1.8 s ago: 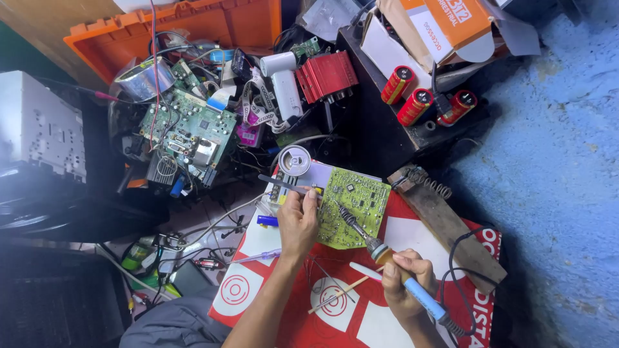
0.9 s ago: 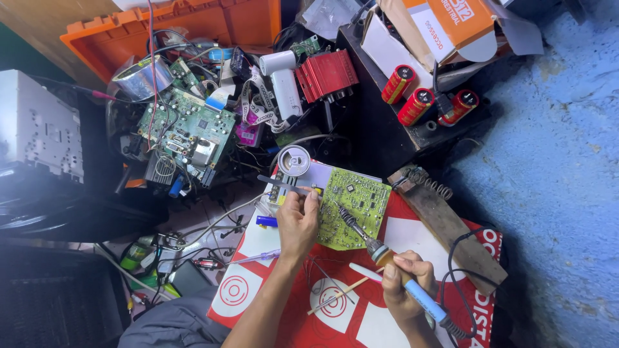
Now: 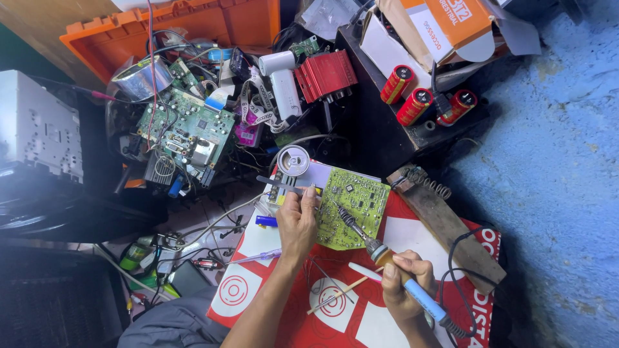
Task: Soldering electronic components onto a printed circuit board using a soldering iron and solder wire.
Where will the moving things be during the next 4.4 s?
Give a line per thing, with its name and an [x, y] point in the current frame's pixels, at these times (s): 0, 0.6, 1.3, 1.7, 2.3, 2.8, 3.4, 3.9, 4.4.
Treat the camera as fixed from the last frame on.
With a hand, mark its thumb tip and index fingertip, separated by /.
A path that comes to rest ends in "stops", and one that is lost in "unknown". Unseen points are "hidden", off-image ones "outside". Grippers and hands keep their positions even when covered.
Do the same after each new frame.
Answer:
blue-handled soldering iron: [384, 257] [382, 260] [377, 264] [375, 266] [372, 267] stops
right hand: [391, 267]/[397, 265] [387, 270]/[394, 269] [380, 273]/[389, 276] [375, 275]/[386, 277] [372, 276]/[384, 282] [368, 275]/[378, 278] [369, 280]/[379, 280] stops

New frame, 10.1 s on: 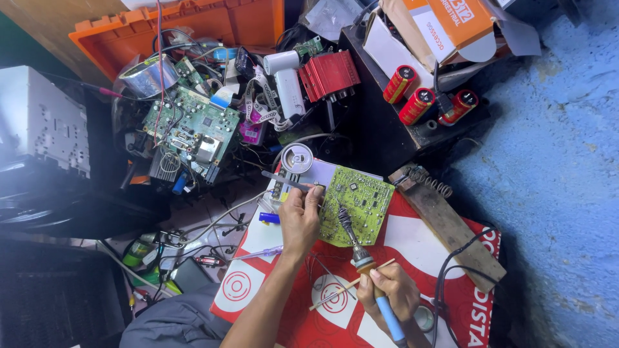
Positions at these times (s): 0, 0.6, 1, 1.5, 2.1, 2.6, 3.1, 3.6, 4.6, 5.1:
blue-handled soldering iron: [367, 266] [373, 265] [372, 268] [372, 267] [390, 256] [407, 238] [395, 238] [408, 219] stops
left hand: [318, 188]/[321, 194] [317, 187]/[320, 193] [316, 188]/[319, 193] [316, 188]/[318, 198] [316, 187]/[318, 194] [318, 188]/[321, 195] [304, 196]/[307, 203] [317, 196]/[321, 202] [319, 188]/[323, 194] [319, 187]/[321, 195]
right hand: [364, 276]/[372, 279] [370, 271]/[378, 275] [369, 273]/[377, 279] [368, 272]/[376, 277] [388, 260]/[392, 260] [405, 242]/[408, 239] [392, 242]/[396, 242] [411, 219]/[416, 222] [413, 211]/[415, 213] [412, 213]/[415, 216]

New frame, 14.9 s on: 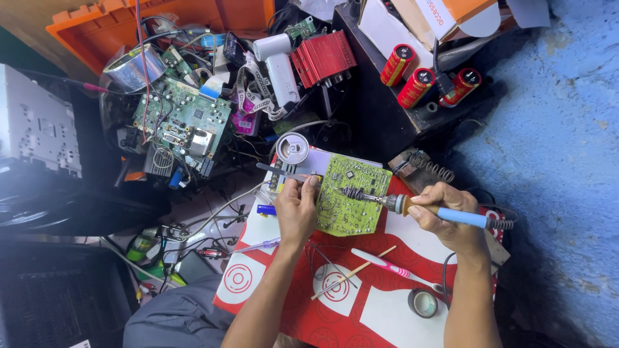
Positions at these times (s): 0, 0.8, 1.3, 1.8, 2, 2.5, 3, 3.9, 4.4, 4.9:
blue-handled soldering iron: [409, 206] [409, 206] [408, 206] [423, 204] [410, 205] [407, 208] [407, 205] [406, 204] [406, 206] [405, 210]
right hand: [410, 206]/[415, 207] [411, 206]/[415, 208] [408, 208]/[412, 208] [424, 205]/[428, 204] [411, 208]/[414, 207] [407, 211]/[410, 209] [409, 207]/[412, 207] [406, 207]/[411, 207] [405, 208]/[411, 208] [404, 214]/[408, 212]

